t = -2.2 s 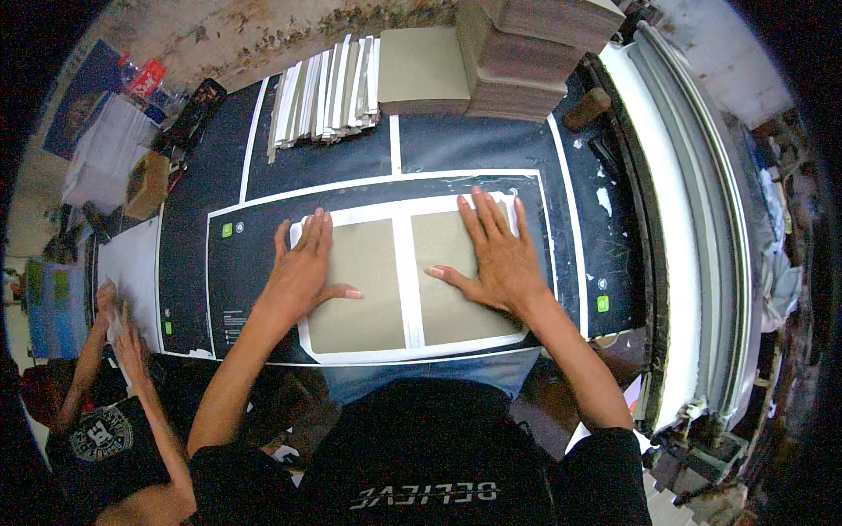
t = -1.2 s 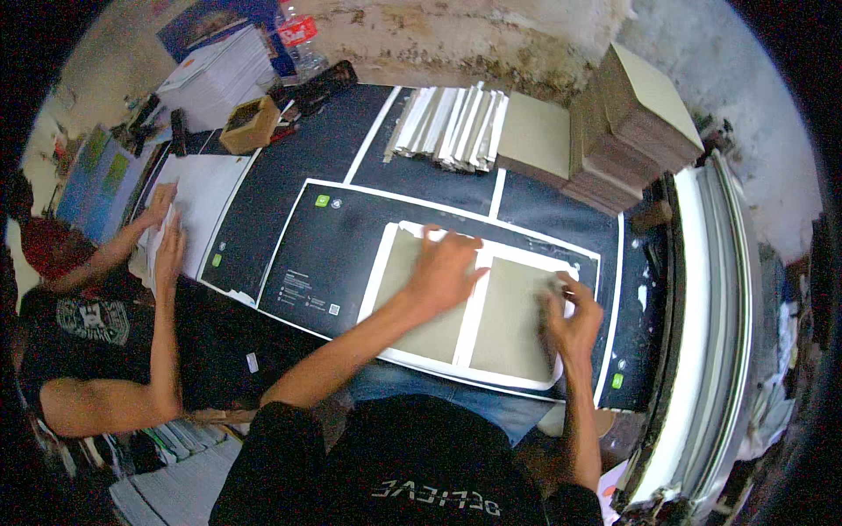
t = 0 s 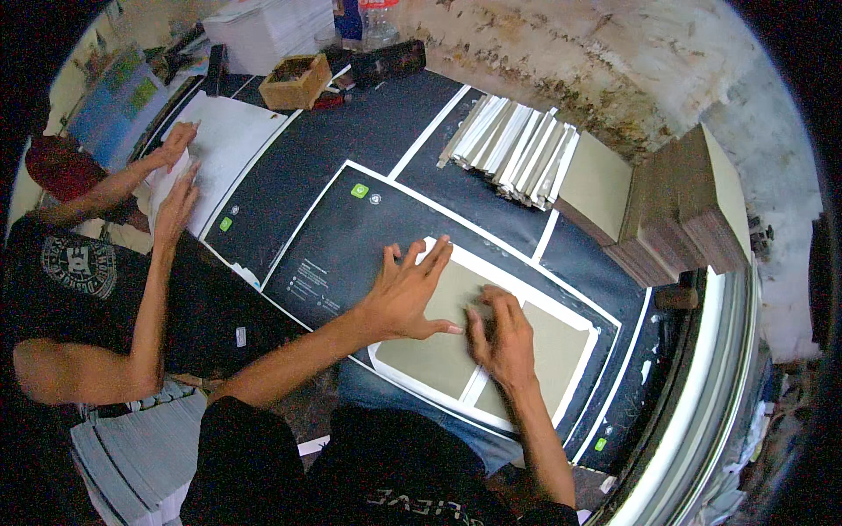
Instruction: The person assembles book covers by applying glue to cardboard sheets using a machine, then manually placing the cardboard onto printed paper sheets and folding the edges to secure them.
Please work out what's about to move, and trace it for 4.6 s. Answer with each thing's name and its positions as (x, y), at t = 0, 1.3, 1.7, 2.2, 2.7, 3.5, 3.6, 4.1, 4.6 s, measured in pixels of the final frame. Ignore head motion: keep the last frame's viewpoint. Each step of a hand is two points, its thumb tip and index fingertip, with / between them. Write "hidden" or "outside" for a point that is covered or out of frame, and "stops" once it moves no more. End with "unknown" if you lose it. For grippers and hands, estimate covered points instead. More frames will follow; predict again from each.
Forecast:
assembled book cover with two boards: (484, 338) (480, 325) (485, 333) (483, 344) (371, 279) (386, 288) stops
left hand: (452, 328)/(444, 245) (452, 333)/(444, 268) (452, 330)/(444, 267) (527, 344)/(528, 294) (381, 252)/(385, 207) (571, 373)/(569, 371) (561, 359)/(562, 349) (573, 338)/(559, 362) (576, 317)/(554, 332)
right hand: (477, 314)/(485, 296) (455, 264)/(467, 207) (454, 257)/(448, 205) (614, 341)/(619, 333) (609, 370)/(618, 370) (606, 409)/(610, 370) (564, 398)/(586, 361) (547, 405)/(555, 397) (516, 492)/(514, 491)

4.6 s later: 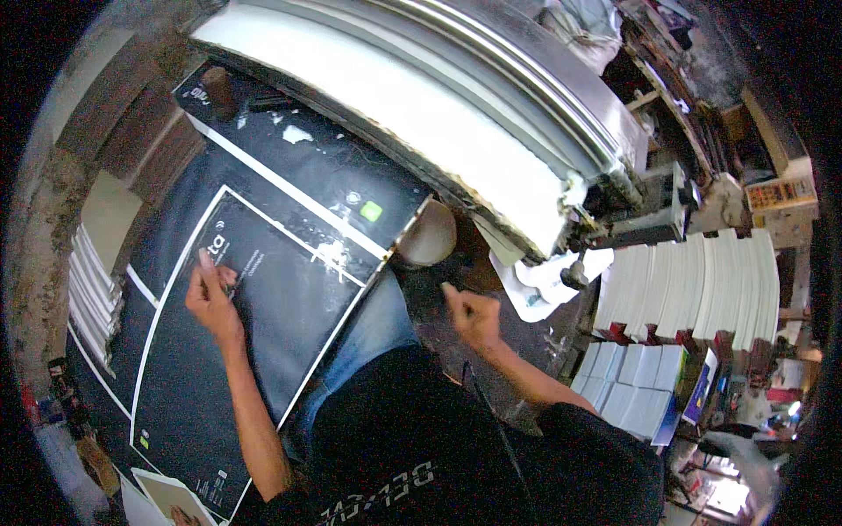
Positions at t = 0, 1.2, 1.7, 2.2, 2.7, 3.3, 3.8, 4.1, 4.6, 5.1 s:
white printed paper sheet: (546, 279) (651, 6) (474, 11) (506, 8) (499, 11) (487, 17) (381, 30) (124, 129) (213, 355) (220, 344)
left hand: (204, 255)/(225, 274) (532, 10)/(505, 74) outside/(396, 22) (379, 63)/(368, 34) (423, 76)/(425, 32) (425, 66)/(434, 45) (238, 97)/(207, 46) unknown
right hand: (446, 297)/(446, 297) (619, 62)/(594, 27) (447, 6)/outside (467, 15)/outside unknown

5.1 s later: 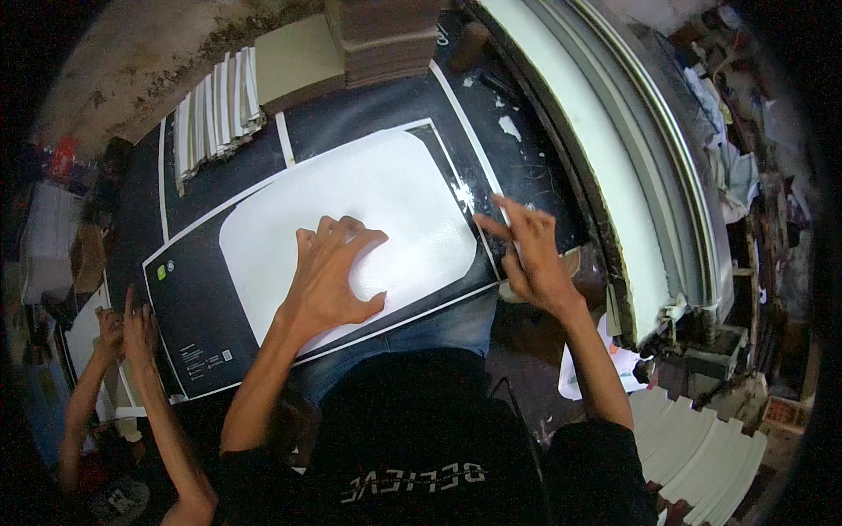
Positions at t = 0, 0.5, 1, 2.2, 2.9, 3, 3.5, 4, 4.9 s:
white printed paper sheet: (350, 241) (353, 237) (338, 242) (335, 240) (328, 241) (337, 240) stops
grey cardboard sheet: hidden hidden hidden (284, 54) (284, 68) (275, 74) (250, 225) (278, 265) (283, 268)
left hand: (372, 297)/(378, 240) (371, 299)/(379, 238) (277, 297)/(265, 252) (280, 310)/(265, 259) (279, 275)/(262, 234) (269, 237)/(261, 210) (238, 284)/(232, 264) (291, 328)/(250, 300) (296, 332)/(254, 302)
right hand: (505, 252)/(493, 193) (498, 294)/(481, 241) (411, 371)/(400, 347) (323, 112)/(302, 59) (348, 100)/(322, 83) (357, 120)/(322, 104) (326, 235)/(344, 200) (340, 275)/(352, 262) (345, 278)/(358, 268)

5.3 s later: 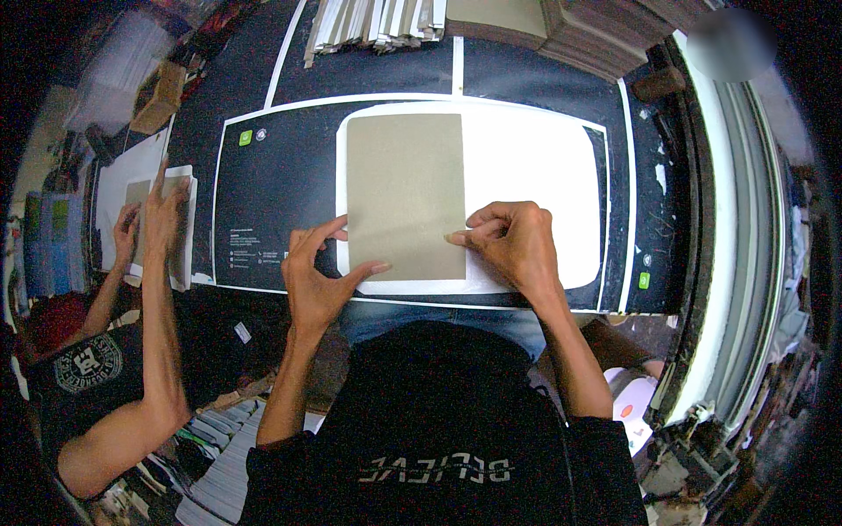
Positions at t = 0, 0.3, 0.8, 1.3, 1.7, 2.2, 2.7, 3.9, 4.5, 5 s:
grey cardboard sheet: (496, 14) (496, 14) (496, 14) (496, 14) (496, 14) (496, 14) (496, 14) outside (548, 148) (530, 198)
left hand: (377, 268)/(347, 219) (375, 269)/(347, 219) (451, 186)/(434, 130) (455, 187)/(439, 133) (454, 183)/(437, 131) (455, 185)/(438, 132) (451, 185)/(436, 133) outside (493, 199)/(478, 162) (480, 272)/(470, 205)
right hand: (459, 237)/(476, 229) (462, 238)/(477, 229) (461, 235)/(478, 230) (464, 236)/(477, 231) (459, 234)/(479, 231) (460, 234)/(477, 234) (460, 235)/(475, 230) (544, 15)/outside (590, 217)/(605, 196) (572, 248)/(585, 237)

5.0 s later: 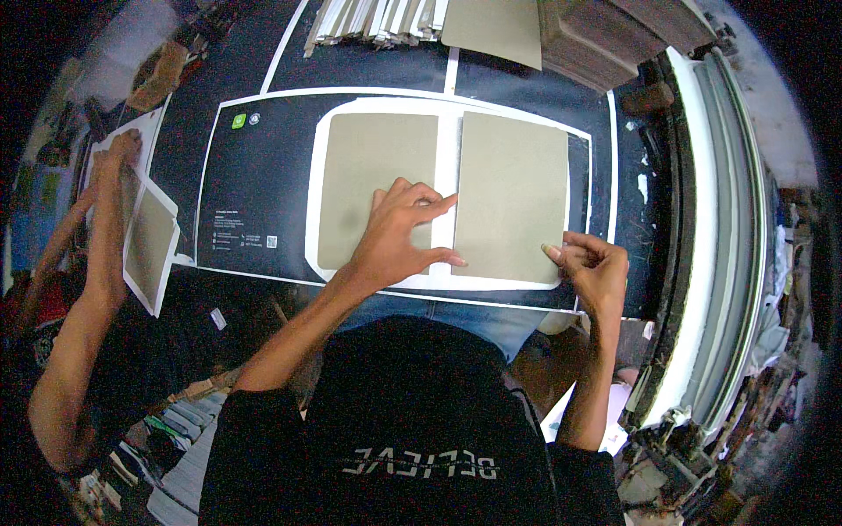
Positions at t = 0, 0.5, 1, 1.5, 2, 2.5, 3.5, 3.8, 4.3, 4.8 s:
narrow white spine strip: hidden hidden hidden hidden hidden hidden (296, 18) (421, 78) (448, 199) (447, 202)
left hand: (458, 267)/(452, 202) (457, 267)/(454, 197) (451, 267)/(476, 148) (453, 269)/(477, 149) (452, 268)/(479, 150) (450, 263)/(473, 151) (280, 51)/(277, 56) (369, 167)/(371, 162) (435, 173)/(422, 142) (452, 213)/(447, 141)
right hand: (551, 250)/(564, 240) (550, 252)/(564, 243) (548, 253)/(562, 246) (554, 250)/(571, 244) (491, 267)/(523, 167) (495, 264)/(520, 168) (490, 267)/(521, 171) (466, 238)/(491, 180) (466, 260)/(464, 262) (456, 264)/(446, 268)

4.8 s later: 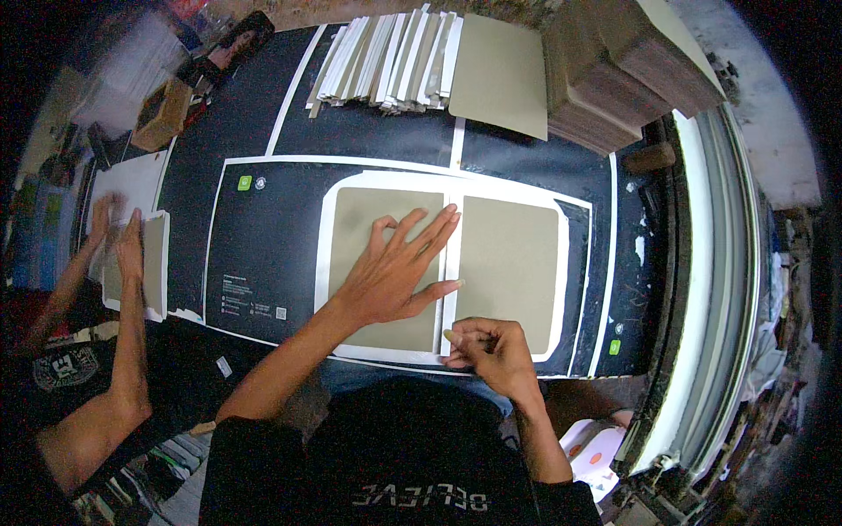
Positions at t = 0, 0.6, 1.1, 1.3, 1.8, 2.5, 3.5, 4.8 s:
left hand: (456, 288)/(453, 217) (455, 284)/(453, 217) (454, 280)/(452, 213) (451, 279)/(456, 214) (453, 278)/(458, 213) (448, 275)/(456, 215) (532, 237)/(543, 198) (533, 250)/(545, 198)
right hand: (458, 335)/(449, 337) (452, 331)/(448, 336) (461, 328)/(465, 329) (453, 331)/(464, 326) (464, 323)/(468, 330) (452, 335)/(469, 330) (547, 231)/(572, 209) (555, 225)/(564, 203)

